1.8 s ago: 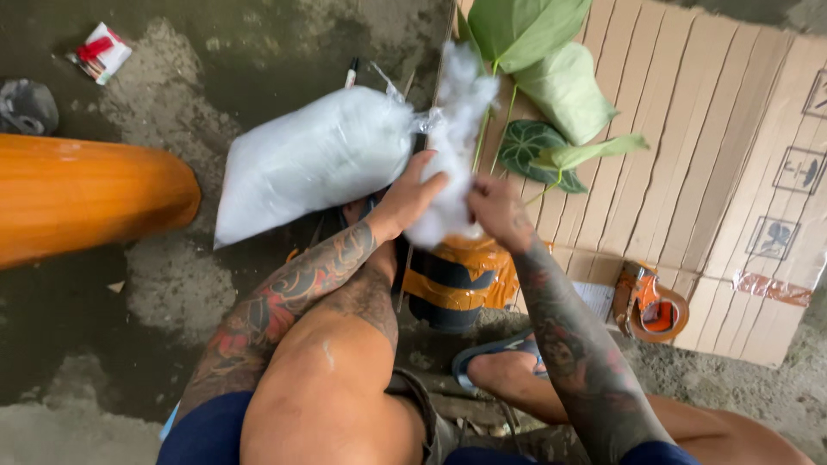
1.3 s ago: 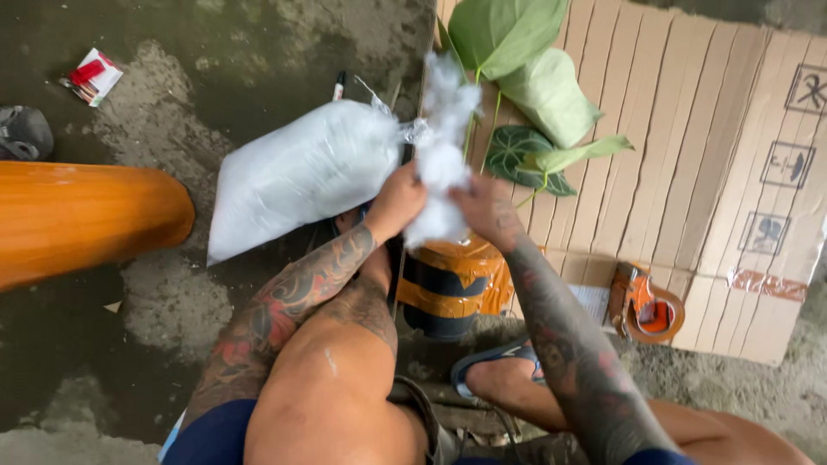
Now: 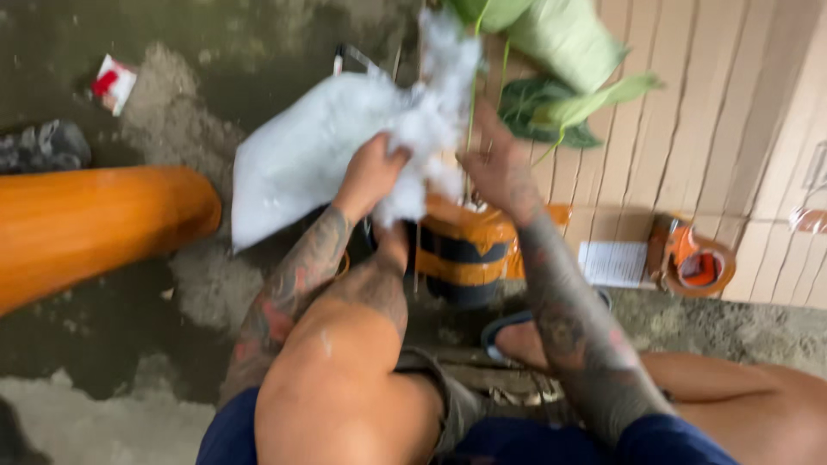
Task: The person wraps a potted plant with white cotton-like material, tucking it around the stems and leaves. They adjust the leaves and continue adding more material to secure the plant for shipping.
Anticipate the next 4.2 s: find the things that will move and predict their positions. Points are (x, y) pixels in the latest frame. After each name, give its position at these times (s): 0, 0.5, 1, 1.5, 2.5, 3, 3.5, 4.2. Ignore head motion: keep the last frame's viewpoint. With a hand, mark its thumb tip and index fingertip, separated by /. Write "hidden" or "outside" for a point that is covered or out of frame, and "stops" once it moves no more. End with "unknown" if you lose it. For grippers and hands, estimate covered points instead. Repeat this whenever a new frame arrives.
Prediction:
wad of white stuffing: (413, 161) (432, 162) (438, 151) (441, 155) (426, 172) (440, 174) (405, 141) (534, 146)
left hand: (416, 155)/(410, 145) (414, 139)/(407, 141) (436, 133)/(430, 120) (441, 138)/(452, 123) (444, 173)/(426, 116) (439, 179)/(438, 125) (420, 148)/(403, 123) (514, 177)/(517, 149)
right hand: (456, 158)/(464, 118) (466, 161)/(502, 90) (488, 147)/(490, 144) (515, 126)/(514, 130) (491, 141)/(488, 132) (465, 160)/(465, 149) (474, 197)/(472, 181) (526, 171)/(521, 160)

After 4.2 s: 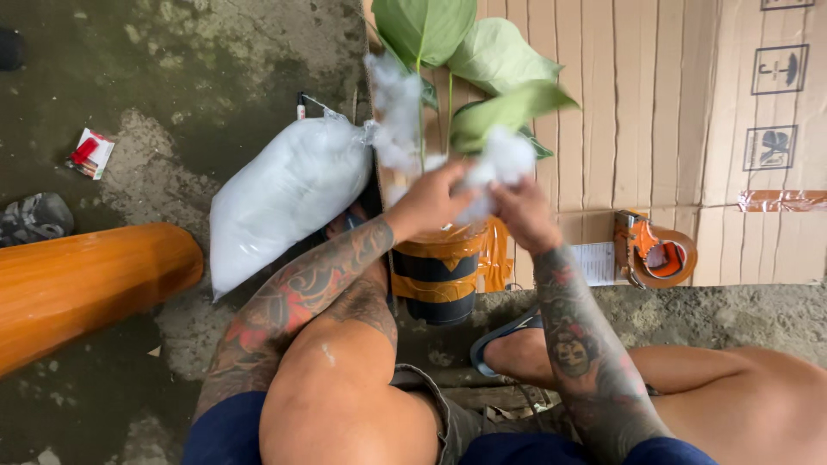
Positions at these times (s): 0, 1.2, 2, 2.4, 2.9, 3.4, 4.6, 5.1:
plastic bag of white stuffing: (287, 194) (287, 194) (287, 194) (287, 194) (287, 194) (287, 194) (279, 199) (290, 215)
wad of white stuffing: (498, 165) (502, 177) (506, 147) (442, 102) (430, 124) (422, 113) stops
small tuft of white stuffing: hidden hidden (525, 220) (525, 220) (518, 229) (516, 233) (467, 174) (467, 174)
left hand: (478, 195)/(478, 170) (456, 168)/(453, 164) outside (377, 114)/(367, 117) (432, 122)/(430, 107) (392, 161)/(390, 164) (366, 199)/(328, 130) (374, 210)/(314, 172)
right hand: (492, 189)/(487, 179) (517, 146)/(517, 141) (530, 119)/(526, 121) (446, 117)/(474, 83) (448, 153)/(452, 112) (507, 230)/(543, 218) (540, 174)/(539, 154) (343, 175)/(350, 171)

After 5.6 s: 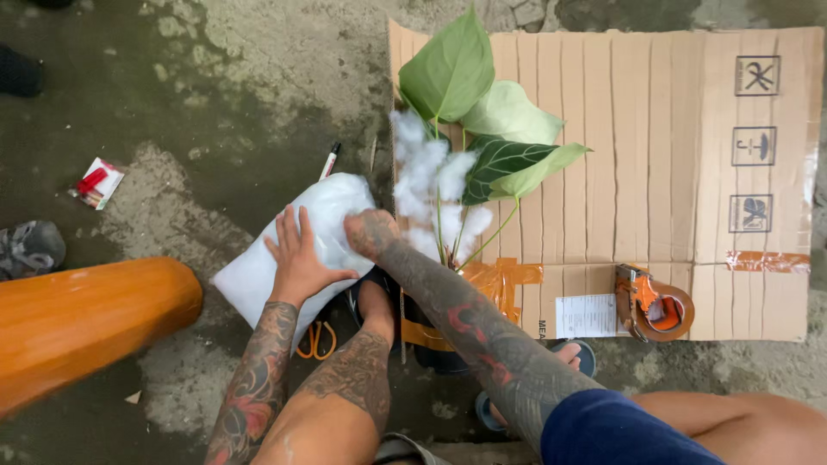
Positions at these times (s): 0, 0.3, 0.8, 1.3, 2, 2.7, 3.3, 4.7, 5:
plastic bag of white stuffing: (300, 251) (308, 247) (307, 247) (310, 235) stops
leafy plant in taped black pot: (446, 284) (446, 284) (446, 284) (446, 284) (443, 303) (443, 302) (436, 294) stops
round tuft of white stuffing: hidden (362, 171) (374, 180) (467, 133) stops
left hand: (360, 276)/(306, 208) (353, 266)/(295, 208) (349, 261)/(295, 207) (451, 220)/(475, 166) (518, 180)/(514, 153) (461, 200)/(459, 176) (455, 127)/(466, 120) (375, 156)/(370, 150) (395, 191)/(395, 182)
right hand: (349, 233)/(353, 232) (357, 199)/(374, 197) (379, 201)/(396, 165) (527, 97)/(541, 61) (500, 131)/(506, 90) (458, 125)/(464, 109) (423, 174)/(423, 162) (468, 127)/(469, 131) (480, 79)/(476, 81)

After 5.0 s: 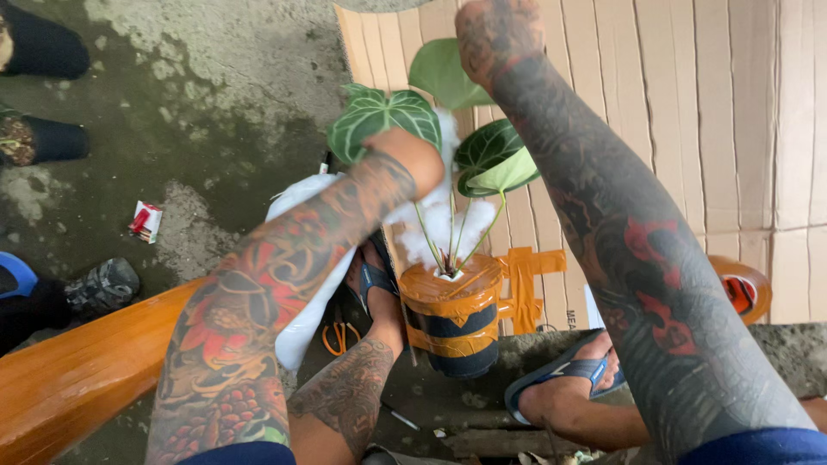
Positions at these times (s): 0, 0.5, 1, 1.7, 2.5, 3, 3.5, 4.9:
left hand: (402, 184)/(404, 173) (312, 84)/(324, 83) (302, 81)/(324, 74) (476, 90)/(472, 59) (480, 186)/(482, 142) (485, 188)/(480, 170) (477, 185)/(479, 187) (473, 184)/(414, 131)
right hand: (473, 43)/(471, 45) (458, 120)/(457, 127) (430, 204)/(434, 199) (438, 187)/(431, 178) (562, 165)/(591, 109) (546, 193)/(547, 187) (509, 164)/(508, 152) (448, 108)/(463, 110)

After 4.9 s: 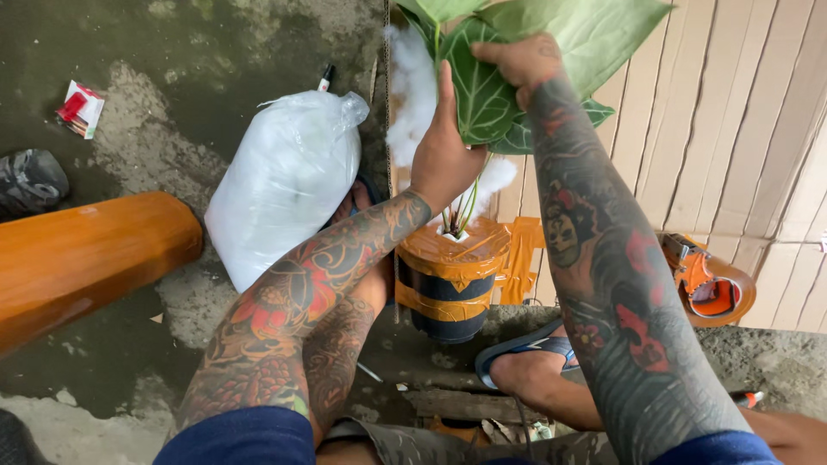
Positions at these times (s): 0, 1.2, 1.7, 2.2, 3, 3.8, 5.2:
left hand: (487, 138)/(437, 62) (479, 138)/(480, 72) (476, 172)/(461, 115) (468, 177)/(452, 120) (454, 185)/(467, 105) unknown
right hand: (474, 43)/(487, 50) (489, 67)/(470, 73) unknown

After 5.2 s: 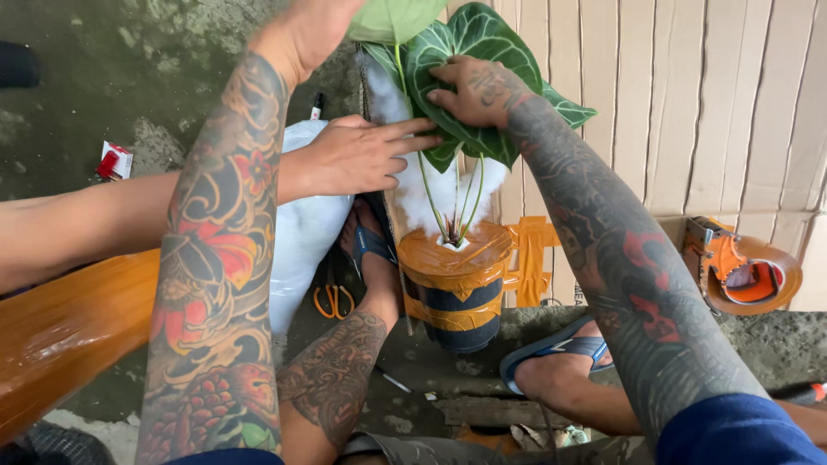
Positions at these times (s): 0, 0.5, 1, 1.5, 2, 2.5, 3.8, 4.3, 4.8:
plastic bag of white stuffing: (305, 232) (305, 232) (305, 232) (321, 198) (308, 213) (304, 222) (293, 211) (300, 218) (298, 229)
right hand: (431, 97)/(436, 70) (489, 48)/(489, 53) (494, 64)/(499, 51) (505, 48)/(522, 14) (344, 173)/(345, 167) (347, 164)/(365, 168) (506, 88)/(500, 62) (358, 196)/(359, 190) (399, 222)/(411, 211)

